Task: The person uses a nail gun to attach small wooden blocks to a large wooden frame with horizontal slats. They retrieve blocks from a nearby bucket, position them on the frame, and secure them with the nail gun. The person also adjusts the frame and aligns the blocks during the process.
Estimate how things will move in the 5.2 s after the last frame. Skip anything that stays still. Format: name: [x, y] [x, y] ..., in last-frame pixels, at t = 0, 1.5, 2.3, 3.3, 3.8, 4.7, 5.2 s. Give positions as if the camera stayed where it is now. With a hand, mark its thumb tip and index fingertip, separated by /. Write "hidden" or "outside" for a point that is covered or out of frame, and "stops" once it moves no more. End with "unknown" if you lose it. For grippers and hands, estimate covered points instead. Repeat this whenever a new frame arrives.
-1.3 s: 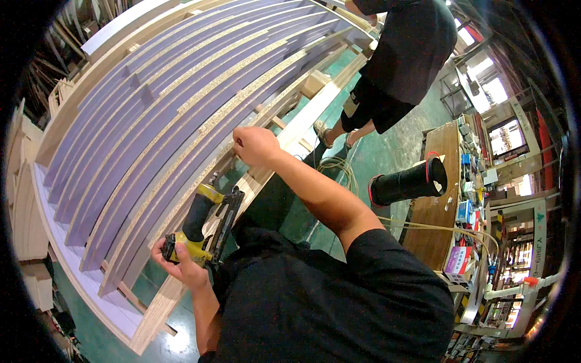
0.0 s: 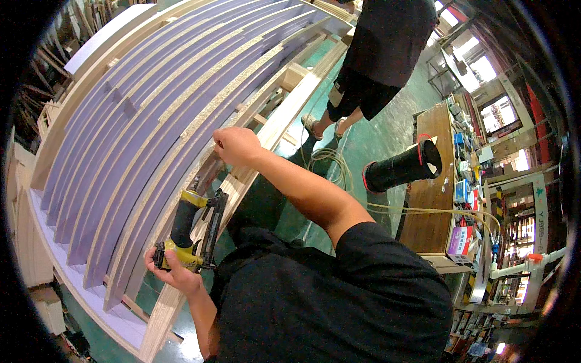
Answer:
right hand: [217, 147]/[221, 144] [219, 146]/[222, 142] [227, 142]/[231, 136] [226, 152]/[230, 147] stops

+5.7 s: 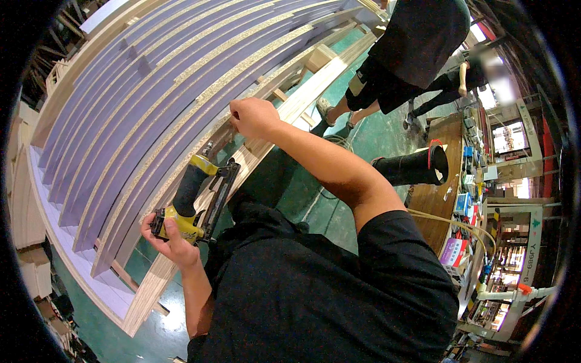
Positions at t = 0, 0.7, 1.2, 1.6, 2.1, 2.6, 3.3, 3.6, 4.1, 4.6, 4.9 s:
yellow and black nail gun: [192, 197] [191, 196] [191, 197] [187, 200] [188, 186] [286, 134] [325, 124] [315, 88] [361, 99] [389, 118] [392, 148]
air hose with metal coupler: hidden hidden hidden hidden hidden [446, 84] [419, 113] [418, 132] [419, 158] [422, 187] [431, 193]
left hand: [165, 219]/[154, 213] [166, 218]/[155, 213] [164, 219]/[153, 214] [161, 219]/[150, 215] [156, 204]/[148, 202] [265, 128]/[253, 128] [308, 119]/[295, 117] [302, 89]/[292, 88] [341, 100]/[351, 103] [370, 124]/[383, 128] [389, 142]/[389, 136]
right hand: [233, 119]/[238, 116] [234, 119]/[239, 116] [233, 120]/[238, 116] [232, 120]/[237, 117] [249, 113]/[251, 111] [406, 96]/[402, 96] [429, 107]/[422, 110] [429, 124]/[420, 118] [399, 160]/[396, 157] [404, 187]/[397, 185] [417, 195]/[412, 188]

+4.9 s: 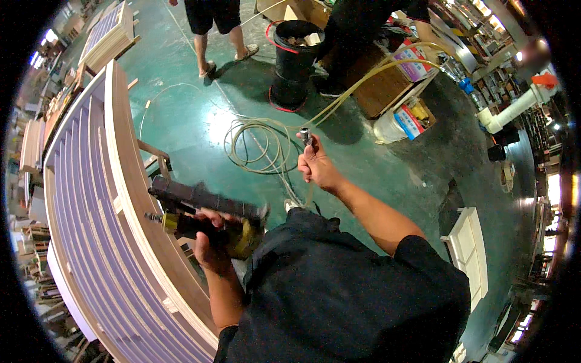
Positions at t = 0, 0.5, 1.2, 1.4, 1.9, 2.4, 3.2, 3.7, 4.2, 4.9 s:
yellow and black nail gun: [213, 218] [217, 211] [250, 234] [254, 234] [230, 243] [240, 233] [269, 173] [290, 130] [306, 157] [349, 180]
air hose with metal coupler: [306, 140] [283, 161] [256, 227] [255, 230] [259, 225] [270, 214] [294, 186] [309, 167] [332, 182] [359, 192]
left hand: [200, 238]/[199, 213] [230, 214]/[224, 216] [256, 244]/[247, 231] [259, 245]/[250, 232] [261, 234]/[251, 223] [265, 223]/[262, 216] [286, 170]/[277, 162] [261, 234]/[256, 234] [253, 238]/[252, 239] [254, 136]/[252, 139]
right hand: [305, 146]/[295, 140] [287, 167]/[278, 157] [275, 226]/[277, 213] [276, 227]/[277, 213] [275, 225]/[275, 212] [280, 218]/[280, 210] [292, 178]/[287, 171] [295, 152]/[290, 143] [301, 164]/[303, 157] [342, 179]/[344, 180]

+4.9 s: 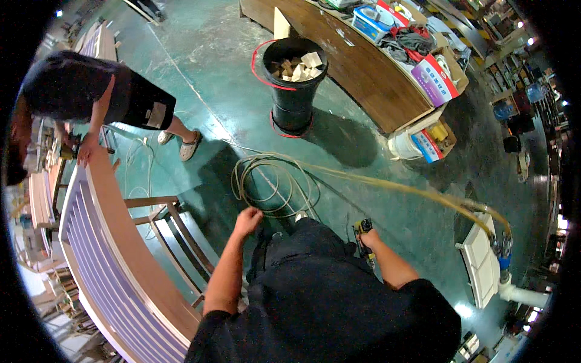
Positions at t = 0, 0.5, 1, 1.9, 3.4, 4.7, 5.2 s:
yellow and black nail gun: [364, 238] [353, 247] [321, 250] [310, 241] hidden [255, 205] [260, 182]
small plywood block: hidden hidden hidden hidden [189, 210] outside outside
small plywood block: hidden hidden hidden hidden [211, 217] outside [157, 344]
left hand: [261, 213]/[259, 213] [304, 79]/[302, 79] [311, 94]/[316, 85] [302, 90]/[302, 82] [195, 228]/[192, 199] outside [160, 339]/[151, 340]
right hand: [356, 237]/[359, 238] [341, 246]/[345, 245] [311, 248]/[318, 248] [297, 235]/[312, 239] [350, 206]/[351, 198] [258, 206]/[262, 205] [263, 187]/[262, 181]

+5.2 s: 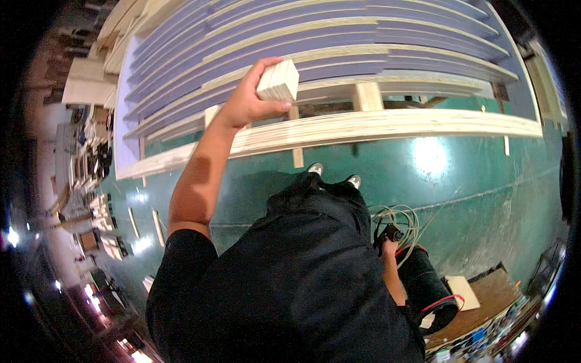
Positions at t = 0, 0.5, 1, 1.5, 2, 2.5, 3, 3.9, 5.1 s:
yellow and black nail gun: [389, 236] [384, 242] [395, 233] [396, 213] [394, 216] [386, 216] [389, 217] [304, 152] [234, 119]
small plywood block: [212, 116] [212, 116] [212, 116] [213, 120] [219, 116] [227, 110] [225, 119] [217, 119] [219, 112]
small plywood block: [278, 82] [363, 87] [370, 92] stops
left hand: [290, 103]/[285, 62] [361, 104]/[370, 79] [294, 83]/[289, 63] [214, 115]/[212, 106] [230, 119]/[212, 103] [228, 120]/[214, 101] [228, 112]/[211, 106] [226, 154]/[226, 102] [231, 152]/[227, 101]
right hand: [383, 238]/[388, 236] [380, 240]/[382, 239] [389, 234]/[390, 232] [388, 214]/[389, 214] [386, 217]/[388, 218] [379, 217]/[383, 211] [385, 215]/[389, 212] [298, 184]/[309, 137] [235, 139]/[240, 112]

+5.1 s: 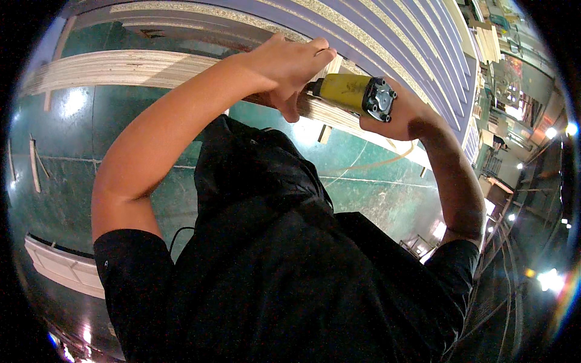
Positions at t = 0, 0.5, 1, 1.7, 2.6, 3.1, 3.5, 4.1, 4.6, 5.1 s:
yellow and black nail gun: [352, 93] [349, 94] [359, 101] [361, 106] [372, 163] [421, 182] [427, 168] [423, 146] stops
small plywood block: [331, 65] [333, 66] [325, 71] [325, 72] [321, 72] [308, 67] stops
left hand: [287, 109]/[333, 53] [287, 111]/[334, 54] [285, 111]/[332, 51] [285, 112]/[330, 51] [286, 114]/[330, 49] [388, 150]/[419, 123] [381, 144]/[411, 122] [380, 144]/[417, 127] stops
right hand: [360, 127]/[358, 91] [357, 122]/[358, 93] [362, 131]/[365, 98] [362, 136]/[365, 102] [372, 185]/[370, 151] [419, 195]/[420, 180] [429, 178]/[430, 163] [425, 163]/[420, 141] [425, 163]/[422, 142] [427, 164]/[426, 144]

